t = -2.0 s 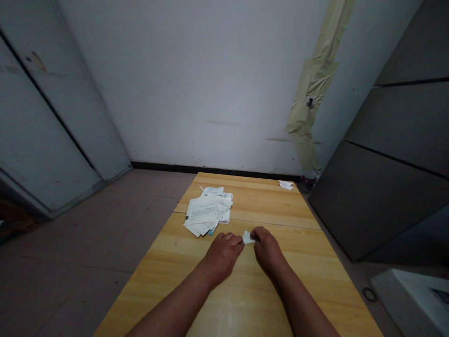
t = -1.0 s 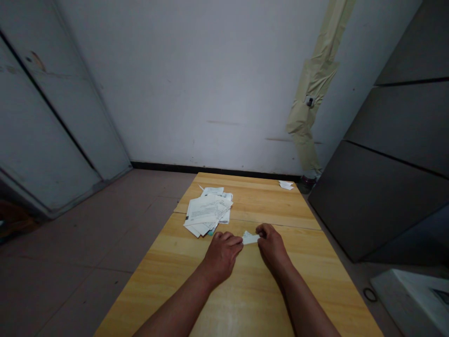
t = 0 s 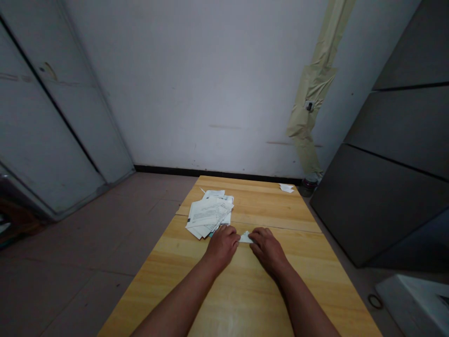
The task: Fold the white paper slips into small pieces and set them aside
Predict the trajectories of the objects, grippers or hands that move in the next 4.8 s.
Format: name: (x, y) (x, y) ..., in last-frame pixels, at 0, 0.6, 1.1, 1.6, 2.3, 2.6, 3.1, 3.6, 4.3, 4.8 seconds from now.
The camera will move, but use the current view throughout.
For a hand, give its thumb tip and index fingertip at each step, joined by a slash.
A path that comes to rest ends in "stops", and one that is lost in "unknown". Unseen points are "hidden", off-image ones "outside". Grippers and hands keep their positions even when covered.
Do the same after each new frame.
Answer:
small folded white paper slip: (245, 238) (246, 237) (247, 228) (245, 229) (247, 231) (247, 231) (247, 232) (250, 232) (249, 236) (247, 242)
right hand: (254, 243)/(247, 239) (250, 241)/(247, 241) (254, 233)/(249, 235) (248, 238)/(242, 235) (250, 241)/(247, 236) (250, 242)/(247, 236) (252, 241)/(246, 230) (252, 238)/(249, 236) (254, 237)/(248, 238) (252, 237)/(244, 233)

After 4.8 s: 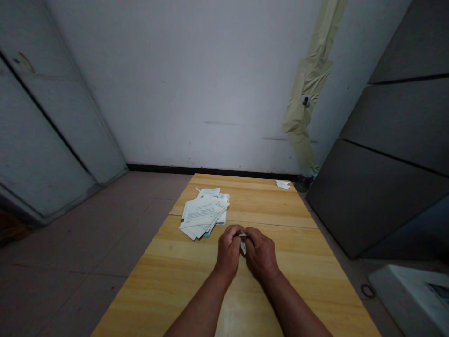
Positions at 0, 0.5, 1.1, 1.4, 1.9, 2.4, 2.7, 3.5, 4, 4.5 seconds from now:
right hand: (248, 236)/(239, 232) (246, 234)/(240, 234) (242, 237)/(237, 238) (240, 239)/(237, 242) (242, 237)/(241, 245) (246, 234)/(243, 233) (244, 235)/(244, 240) (247, 241)/(241, 245) (249, 242)/(240, 233) (246, 235)/(243, 240)

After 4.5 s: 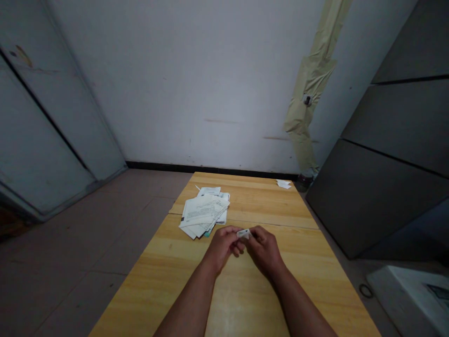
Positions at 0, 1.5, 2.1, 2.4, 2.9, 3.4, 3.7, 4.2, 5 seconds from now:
right hand: (247, 235)/(245, 239) (249, 234)/(249, 237) (250, 233)/(250, 239) (250, 232)/(251, 240) (250, 231)/(250, 239) (249, 235)/(251, 236) (253, 231)/(255, 238) (251, 234)/(252, 237) (248, 236)/(249, 233)

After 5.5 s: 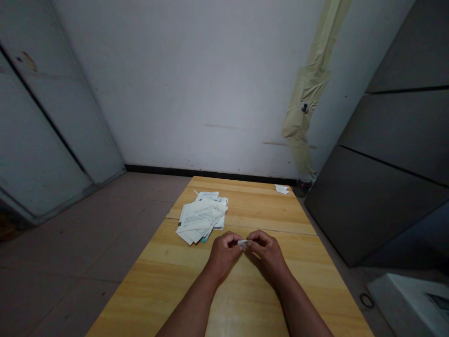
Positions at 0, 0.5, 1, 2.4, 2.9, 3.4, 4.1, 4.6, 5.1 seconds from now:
left hand: (243, 246)/(242, 246) (230, 249)/(242, 251) (231, 248)/(240, 249) (232, 247)/(243, 244) (235, 248)/(244, 246) (235, 245)/(242, 249) (230, 242)/(235, 246) (233, 239)/(233, 244) (233, 240)/(233, 243)
right hand: (248, 243)/(249, 241) (247, 250)/(243, 257) (251, 240)/(249, 230) (256, 254)/(241, 241) (256, 253)/(241, 240) (248, 246)/(240, 245) (248, 242)/(246, 246) stops

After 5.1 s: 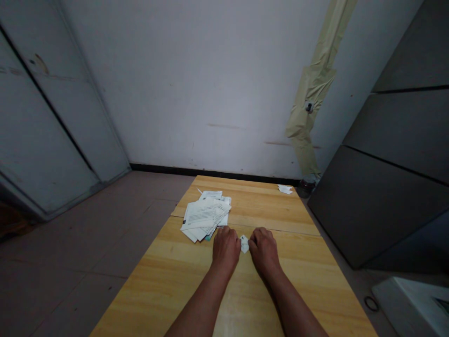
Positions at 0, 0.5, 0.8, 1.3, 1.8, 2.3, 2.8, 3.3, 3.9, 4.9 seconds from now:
left hand: (236, 238)/(236, 242) (235, 237)/(236, 239) (236, 237)/(239, 240) (236, 239)/(241, 240) (236, 241)/(244, 235) (237, 241)/(238, 241) (240, 241)/(241, 240) (236, 244)/(243, 247) (237, 241)/(240, 248) (238, 240)/(238, 241)
right hand: (253, 240)/(251, 243) (258, 241)/(252, 240) (249, 239)/(250, 237) (254, 242)/(251, 237) (254, 242)/(249, 236) (250, 241)/(248, 230) (246, 242)/(246, 245) (250, 247)/(247, 249) (252, 241)/(251, 246) (253, 241)/(252, 245)

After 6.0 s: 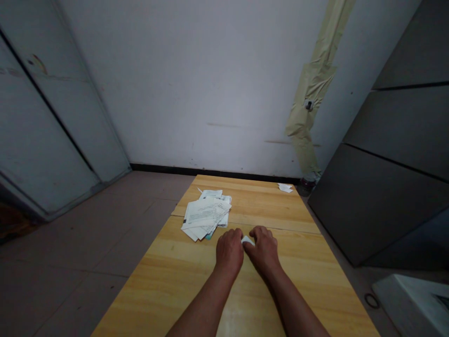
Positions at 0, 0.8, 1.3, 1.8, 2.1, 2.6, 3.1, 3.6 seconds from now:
small folded white paper slip: (246, 241) (246, 241) (246, 241) (246, 233) (247, 231) (248, 232) (245, 233) (245, 237)
left hand: (237, 239)/(241, 239) (237, 239)/(241, 239) (240, 244)/(243, 242) (239, 240)/(240, 242) (240, 239)/(240, 243) (245, 237)/(246, 234) (244, 238)/(244, 226) (245, 242)/(247, 232)
right hand: (249, 241)/(250, 237) (254, 244)/(251, 236) (256, 245)/(247, 239) (253, 239)/(250, 229) (246, 238)/(247, 229) (245, 239)/(246, 228) (248, 242)/(245, 231) (250, 245)/(246, 238)

